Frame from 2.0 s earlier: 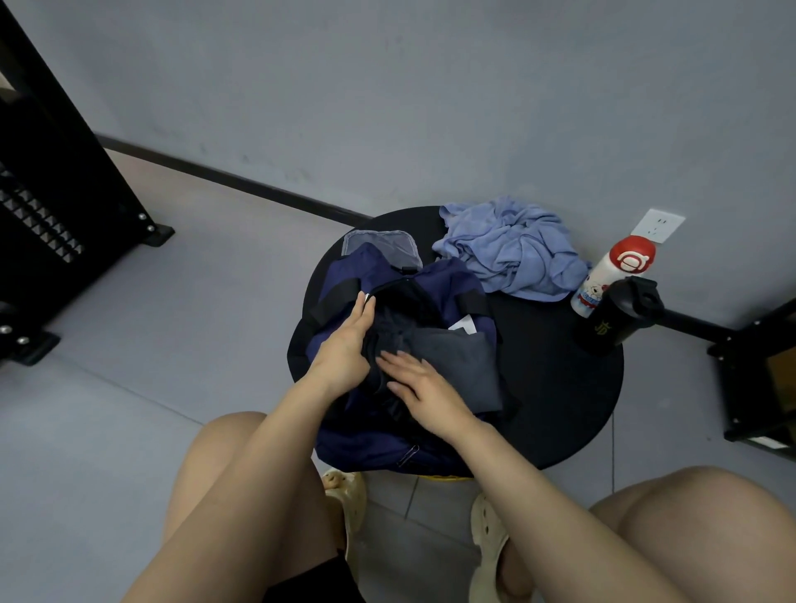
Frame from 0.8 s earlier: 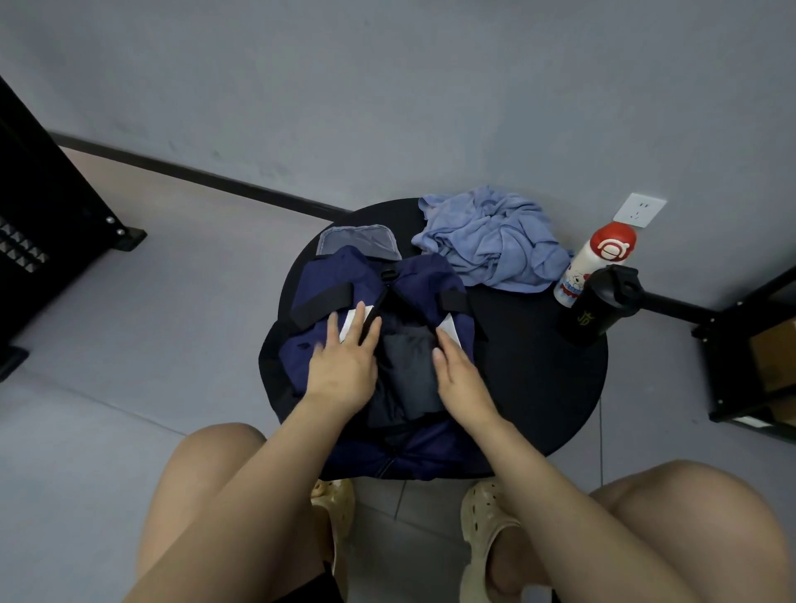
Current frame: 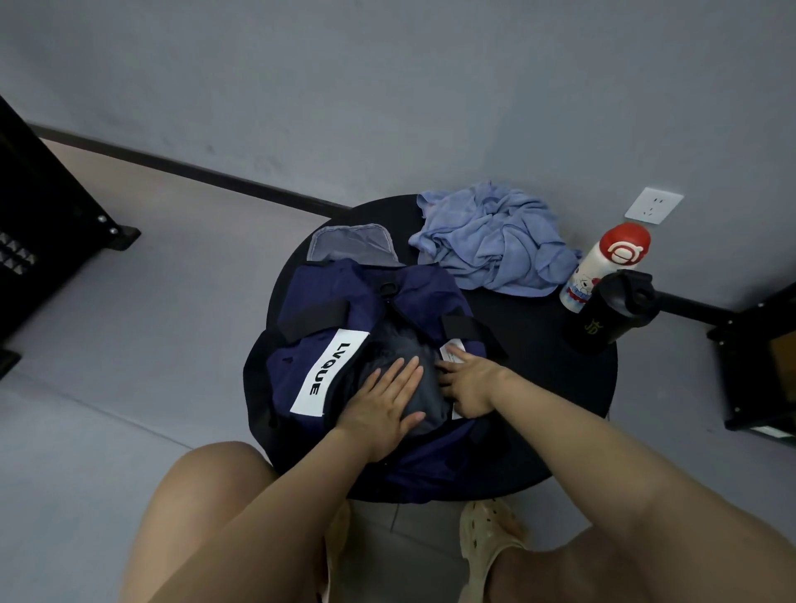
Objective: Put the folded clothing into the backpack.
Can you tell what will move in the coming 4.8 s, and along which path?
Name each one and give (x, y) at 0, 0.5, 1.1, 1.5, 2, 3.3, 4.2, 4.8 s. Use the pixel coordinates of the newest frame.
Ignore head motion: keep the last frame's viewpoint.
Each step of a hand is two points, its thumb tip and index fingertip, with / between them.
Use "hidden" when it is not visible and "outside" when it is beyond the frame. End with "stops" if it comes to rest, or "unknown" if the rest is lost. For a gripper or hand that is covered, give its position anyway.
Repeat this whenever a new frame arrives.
navy blue backpack: (373, 377) (372, 378) (371, 377) (364, 372) (364, 383) (351, 371) (351, 381) (359, 384)
folded dark gray clothing: (404, 379) (410, 378) (403, 380) (389, 378) (388, 391) (389, 364) (391, 375) (372, 383)
left hand: (421, 407)/(419, 361) (421, 405)/(418, 359) (420, 405)/(417, 360) (421, 402)/(421, 360) (322, 370)/(357, 320) (353, 361)/(373, 327) (390, 428)/(391, 379) (346, 395)/(340, 357)
right hand: (450, 403)/(430, 385) (453, 402)/(445, 383) (447, 397)/(444, 380) (461, 378)/(462, 375) (426, 358)/(435, 326) (430, 309)/(423, 298) (422, 325)/(417, 312) (393, 383)/(389, 348)

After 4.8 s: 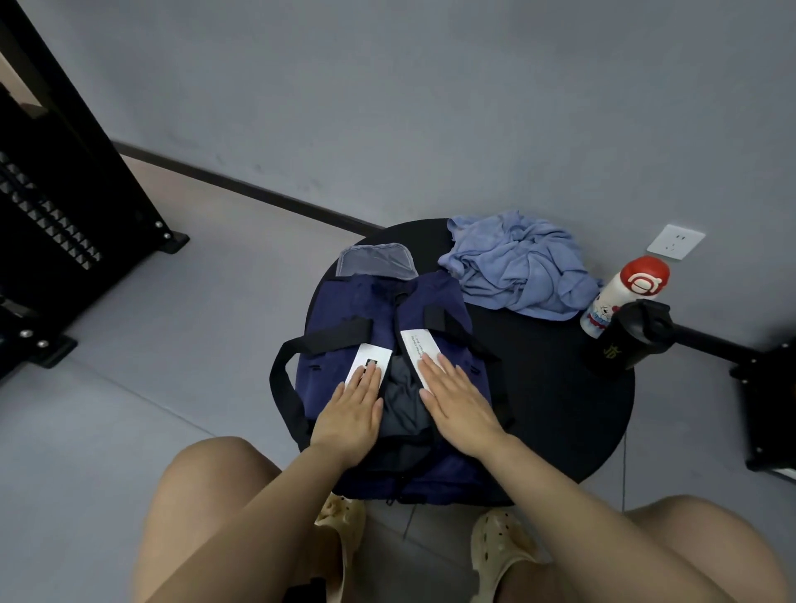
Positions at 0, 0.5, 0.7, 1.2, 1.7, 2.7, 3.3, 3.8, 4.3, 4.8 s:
navy blue backpack: (392, 385) (395, 383) (395, 381) (384, 353) (384, 351) (379, 352) (379, 356) (376, 357) (372, 347) (370, 334)
folded dark gray clothing: (402, 400) (402, 400) (402, 400) (402, 400) (400, 349) (398, 342) (399, 347) (399, 358) (393, 342) (379, 331)
left hand: (380, 395)/(376, 361) (378, 374)/(371, 344) (377, 374)/(369, 344) (366, 336)/(362, 312) (401, 384)/(397, 324) (374, 354)/(392, 328) (380, 378)/(398, 348) (394, 424)/(407, 381) (385, 400)/(398, 340) (403, 407)/(410, 349)
right hand: (423, 387)/(420, 356) (408, 370)/(414, 341) (395, 387)/(410, 344) (383, 338)/(397, 311) (422, 345)/(429, 318) (431, 323)/(434, 331) (445, 312)/(434, 321) (451, 327)/(446, 329) (412, 336)/(428, 316) (409, 317)/(410, 305)

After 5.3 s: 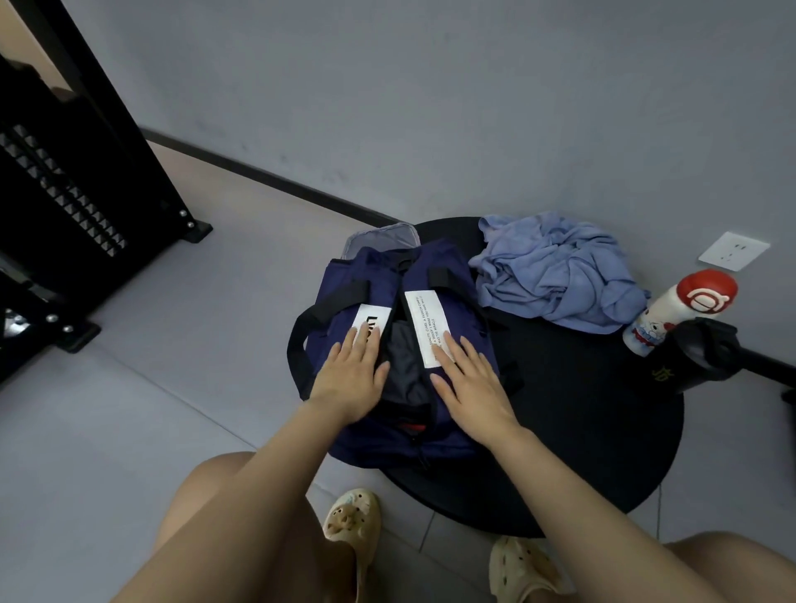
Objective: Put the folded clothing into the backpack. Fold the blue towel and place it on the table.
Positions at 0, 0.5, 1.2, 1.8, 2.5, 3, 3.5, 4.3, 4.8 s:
navy blue backpack: (398, 351) (398, 348) (388, 309) (383, 295) stops
blue yoga fitness towel: (556, 271) (556, 271) (556, 271) (556, 271) (560, 262) (562, 261) (567, 258) (583, 249) (598, 233)
left hand: (383, 359)/(373, 322) (391, 361)/(376, 328) (380, 304)/(366, 281) (480, 277)/(482, 252) (516, 264)/(522, 256) (524, 258)/(529, 257) (562, 210)/(567, 208) (577, 239)/(567, 211) (610, 126)/(611, 132)
right hand: (434, 375)/(435, 341) (412, 370)/(421, 333) (402, 317)/(413, 288) (516, 292)/(532, 270) (532, 279)/(539, 266) (526, 275)/(539, 266) (587, 219)/(582, 222) (641, 142)/(624, 143) (669, 119)/(648, 123)

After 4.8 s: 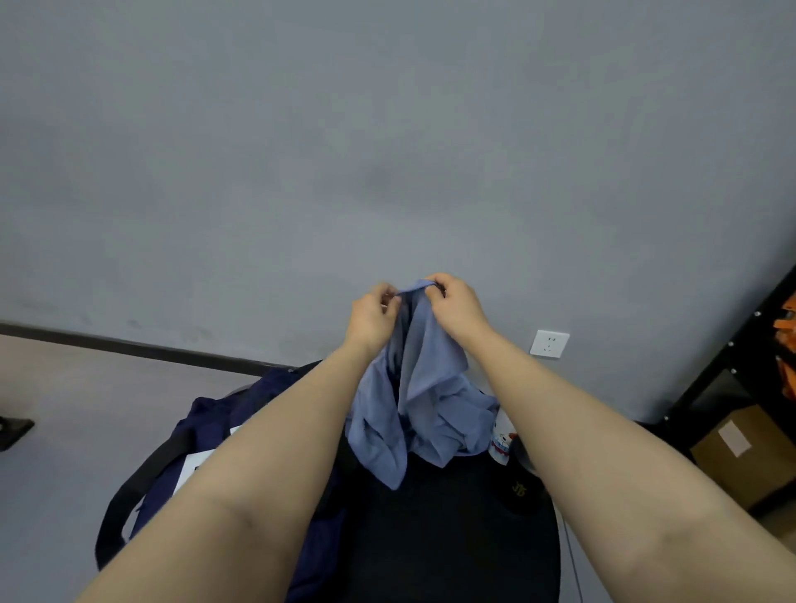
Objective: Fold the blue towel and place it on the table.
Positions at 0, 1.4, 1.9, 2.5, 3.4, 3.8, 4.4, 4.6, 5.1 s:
blue yoga fitness towel: (413, 383) (405, 451) (416, 501) (403, 509) outside outside outside outside outside
left hand: (393, 297)/(397, 299) (397, 192)/(407, 188) (423, 169)/(411, 167) (191, 3)/outside outside (196, 330)/(245, 308) (256, 531)/(283, 522) (279, 582)/(298, 578) outside
right hand: (431, 289)/(420, 292) (432, 197)/(445, 189) (447, 155)/(480, 196) (618, 176)/(596, 189) outside (594, 341)/(576, 333) (480, 498)/(472, 485) (472, 552)/(462, 550) outside

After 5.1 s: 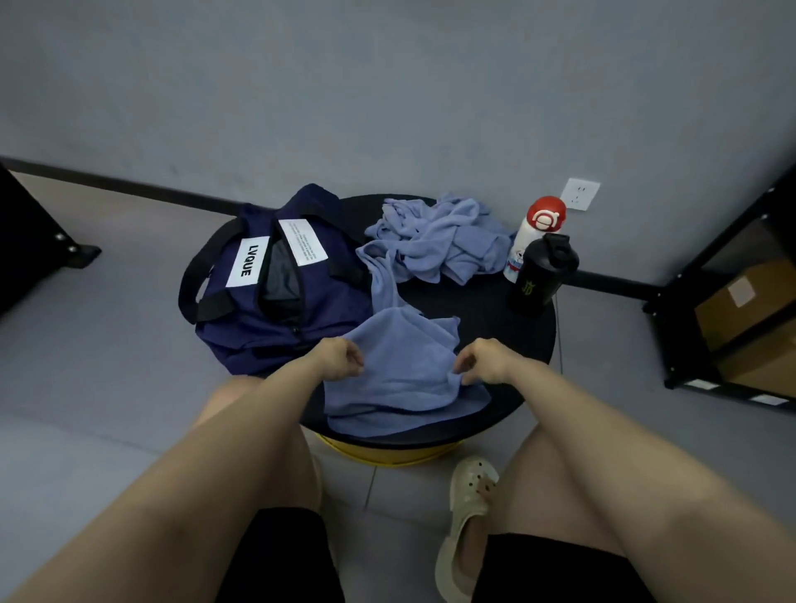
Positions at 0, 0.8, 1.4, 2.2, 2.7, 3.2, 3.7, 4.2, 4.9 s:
blue yoga fitness towel: (403, 373) (406, 378) (412, 377) (431, 345) (435, 309) (443, 333) (434, 329) (438, 301) (440, 294)
left hand: (360, 370)/(360, 365) (353, 327)/(342, 350) (375, 367)/(369, 350) (367, 278)/(374, 275) (336, 236)/(347, 248) (352, 250)/(359, 256) (338, 269)/(345, 255) (333, 229)/(331, 221) (323, 220)/(320, 199)
right hand: (461, 382)/(456, 373) (453, 335)/(461, 337) (446, 325)/(447, 325) (504, 274)/(500, 266) (550, 259)/(548, 250) (536, 268)/(542, 273) (537, 269)/(537, 262) (569, 241)/(575, 225) (570, 239)/(576, 225)

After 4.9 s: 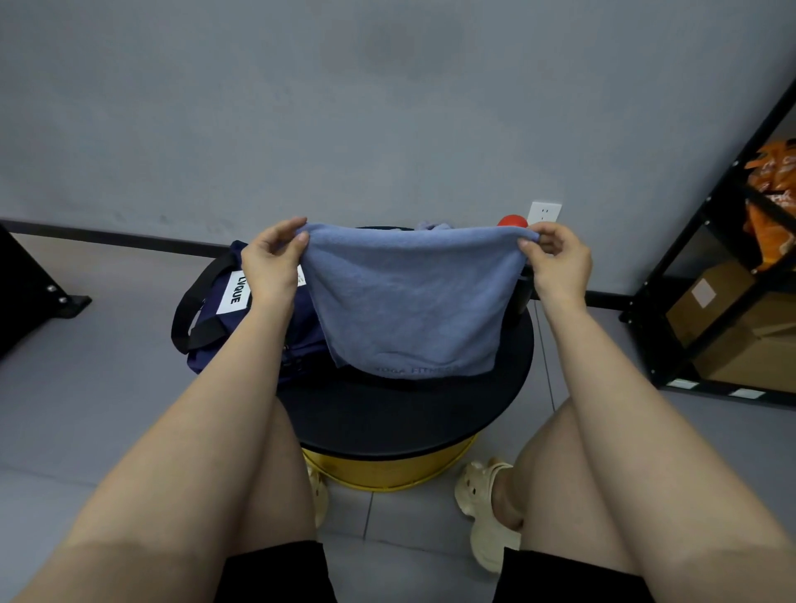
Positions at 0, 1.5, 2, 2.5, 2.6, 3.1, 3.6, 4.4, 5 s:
blue yoga fitness towel: (415, 298) (427, 301) (431, 321) (423, 379) (416, 377) (408, 363) (405, 373) (406, 400) (407, 397)
left hand: (305, 240)/(302, 221) (316, 234)/(315, 235) (315, 251)/(315, 256) (316, 288)/(314, 294) (316, 296)/(315, 301) (316, 288)/(317, 287) (319, 318)/(327, 315) (326, 425)/(341, 429) (342, 403)/(349, 393)
right hand: (525, 242)/(528, 229) (554, 237)/(549, 235) (564, 250)/(562, 250) (534, 291)/(530, 292) (520, 301)/(516, 304) (496, 285)/(492, 286) (490, 313)/(486, 314) (499, 420)/(494, 425) (485, 402)/(474, 398)

